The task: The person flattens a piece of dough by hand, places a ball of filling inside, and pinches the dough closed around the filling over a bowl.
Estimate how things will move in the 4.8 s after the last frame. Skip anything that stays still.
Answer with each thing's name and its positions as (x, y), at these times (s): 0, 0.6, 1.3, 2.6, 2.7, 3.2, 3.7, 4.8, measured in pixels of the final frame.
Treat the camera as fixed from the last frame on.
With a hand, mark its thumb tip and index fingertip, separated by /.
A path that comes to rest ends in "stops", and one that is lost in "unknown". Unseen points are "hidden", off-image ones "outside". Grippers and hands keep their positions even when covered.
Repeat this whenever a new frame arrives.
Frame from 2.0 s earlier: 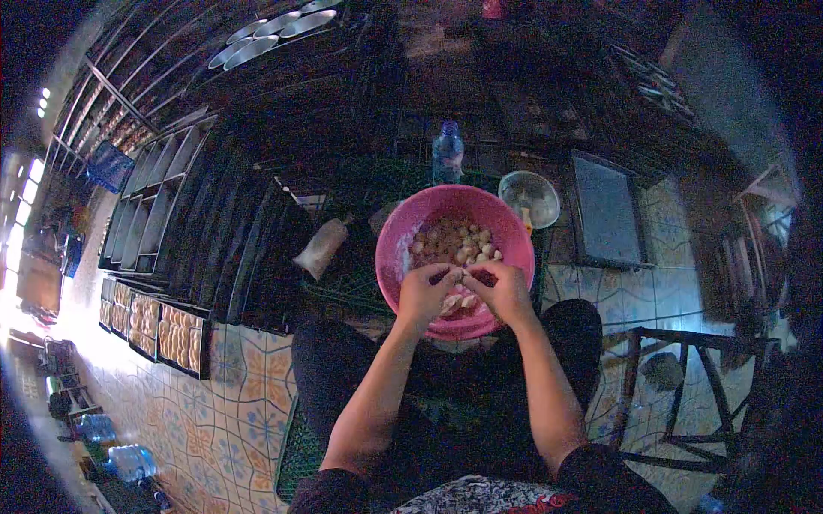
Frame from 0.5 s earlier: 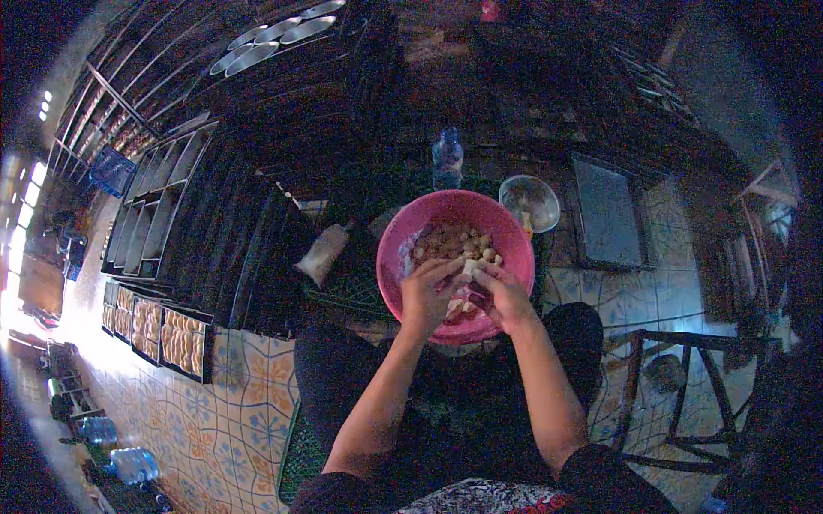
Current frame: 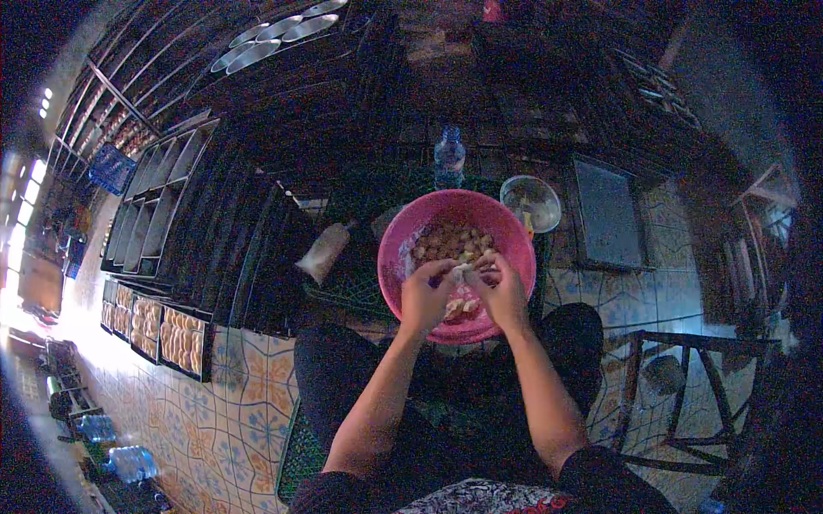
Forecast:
right hand: (472, 273)/(477, 255) (471, 266)/(473, 260) (463, 274)/(466, 260) (463, 277)/(471, 263) (460, 278)/(467, 266) (458, 286)/(464, 267) (468, 281)/(473, 266) (468, 276)/(466, 267)

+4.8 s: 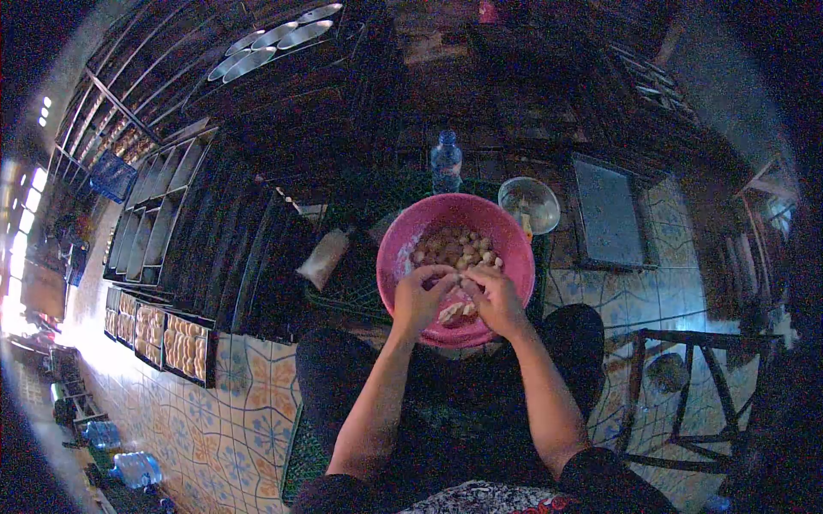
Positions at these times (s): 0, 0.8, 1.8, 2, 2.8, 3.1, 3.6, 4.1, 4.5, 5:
pale dough piece: (460, 276) (461, 284) (461, 276) (459, 278) (456, 295) (466, 285) (455, 270) (447, 271) (452, 261) (450, 263)
left hand: (451, 273)/(448, 269) (457, 283)/(445, 249) (459, 274)/(455, 261) (455, 275)/(451, 263) (448, 295)/(443, 282) (457, 291)/(452, 278) (442, 274)/(439, 261) (442, 265)/(440, 263) (447, 264)/(445, 254) (441, 264)/(448, 262)
right hand: (465, 282)/(464, 273) (461, 285)/(465, 274) (462, 277)/(465, 271) (462, 278)/(463, 273) (461, 295)/(461, 286) (471, 291)/(470, 281) (461, 270)/(462, 262) (453, 265)/(453, 262) (461, 259)/(458, 251) (459, 267)/(456, 251)

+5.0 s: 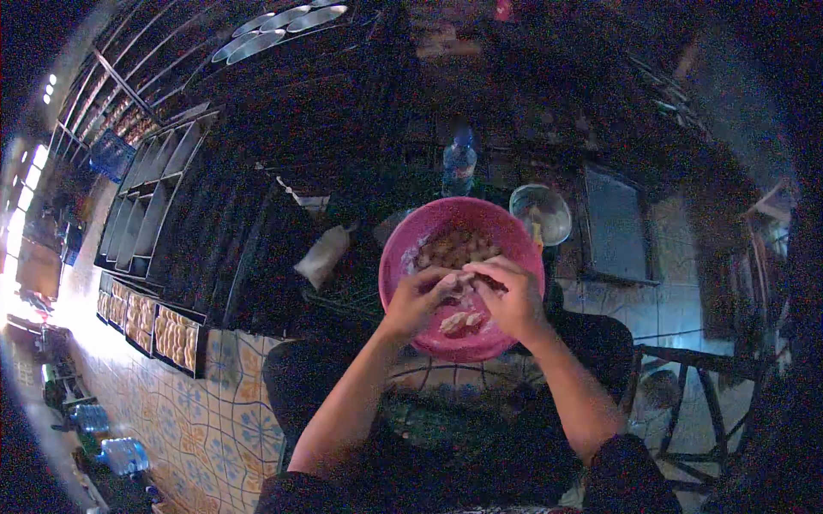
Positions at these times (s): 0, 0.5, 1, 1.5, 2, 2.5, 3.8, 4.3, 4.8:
pale dough piece: (464, 276) (474, 291) (452, 287) (453, 281) (464, 279) (464, 277) (463, 290) stops
left hand: (455, 277)/(462, 274) (468, 290)/(463, 280) (447, 269)/(457, 279) (446, 275)/(446, 273) (456, 281)/(452, 270) (455, 274)/(462, 274) (458, 287)/(453, 284) (451, 274)/(451, 278) (461, 282)/(458, 284)
right hand: (475, 282)/(473, 265) (470, 290)/(478, 263) (460, 293)/(459, 277) (464, 287)/(462, 280) (468, 283)/(466, 275) (474, 275)/(472, 266) (465, 303)/(468, 282) (466, 291)/(470, 277) (468, 290)/(467, 273)

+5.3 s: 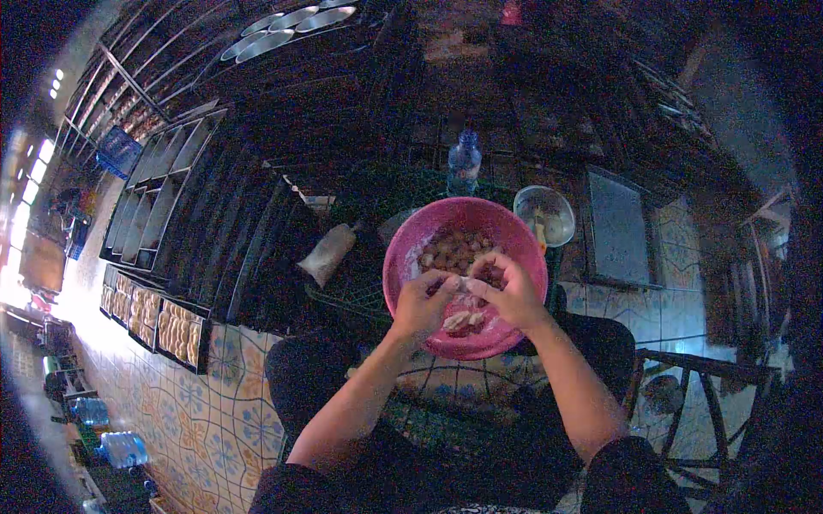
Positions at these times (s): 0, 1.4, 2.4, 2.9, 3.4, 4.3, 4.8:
pale dough piece: (462, 281) (465, 276) (461, 304) (472, 299) hidden hidden hidden
left hand: (454, 278)/(456, 279) (453, 275)/(458, 272) (455, 284)/(457, 286) (469, 296)/(470, 302) (450, 285)/(447, 282) (453, 308)/(455, 297) (469, 282)/(466, 268)
right hand: (469, 284)/(473, 271) (469, 283)/(471, 272) (457, 309)/(463, 296) (474, 307)/(481, 290) (484, 295)/(499, 290) (477, 303)/(478, 292) (475, 292)/(480, 273)

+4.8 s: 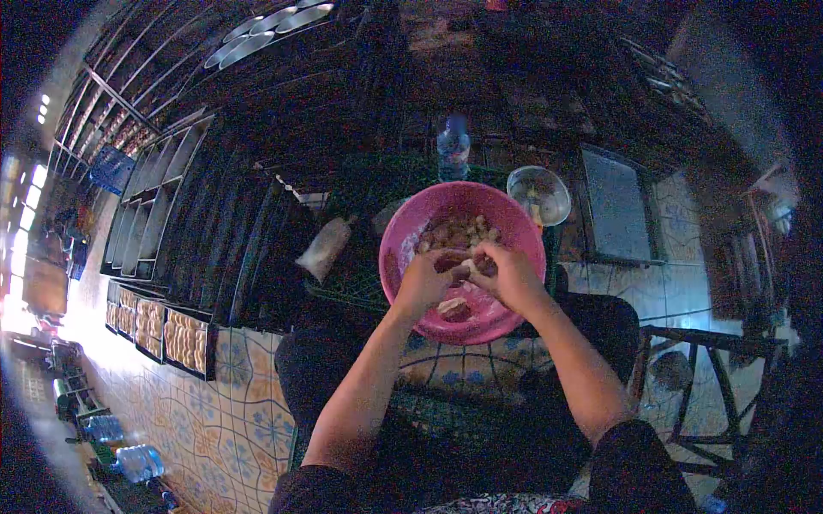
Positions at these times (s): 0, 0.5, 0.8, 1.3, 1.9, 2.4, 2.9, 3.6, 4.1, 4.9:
pale dough piece: (468, 265) (461, 261) (454, 260) (481, 272) (480, 250) (466, 267) (458, 265) (457, 253) (468, 258) (465, 251)
left hand: (466, 266)/(462, 253) (466, 257)/(463, 258) (457, 258)/(454, 257) (461, 279)/(461, 269) (462, 279)/(466, 257) (459, 282)/(460, 263) (454, 272)/(455, 259) (453, 261)/(446, 256) (456, 273)/(462, 253) (460, 260)/(459, 249)
right hand: (473, 276)/(476, 256) (469, 274)/(471, 256) (464, 270)/(467, 256) (480, 262)/(482, 267) (477, 246)/(474, 258) (471, 263)/(461, 264) (467, 268)/(466, 258) (470, 249)/(469, 242) (469, 263)/(465, 262) (471, 247)/(462, 247)

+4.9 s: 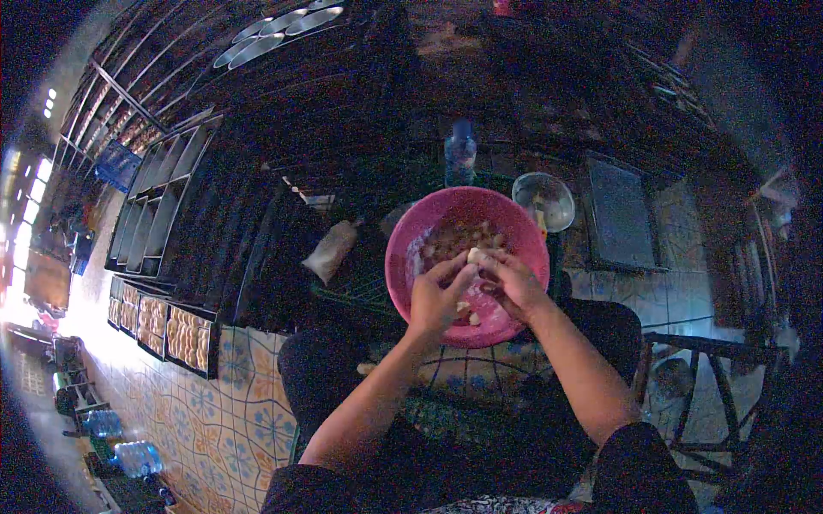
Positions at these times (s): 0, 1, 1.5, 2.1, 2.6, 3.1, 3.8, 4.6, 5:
pale dough piece: (476, 257) (467, 263) (465, 264) (459, 263) (475, 272) (477, 281) (464, 270) (466, 267) (472, 279)
left hand: (471, 266)/(470, 254) (463, 265)/(459, 264) (461, 266)/(462, 270) (450, 255)/(456, 262) (468, 263)/(476, 273) (462, 262)/(473, 272) (454, 260)/(456, 260) (453, 264)/(462, 265) (462, 271)/(462, 271)
right hand: (482, 253)/(473, 252) (470, 262)/(471, 260) (472, 261)/(477, 253) (471, 267)/(464, 249) (474, 285)/(469, 256) (475, 286)/(481, 267) (464, 281)/(462, 253) (467, 281)/(467, 251) (471, 285)/(476, 270)

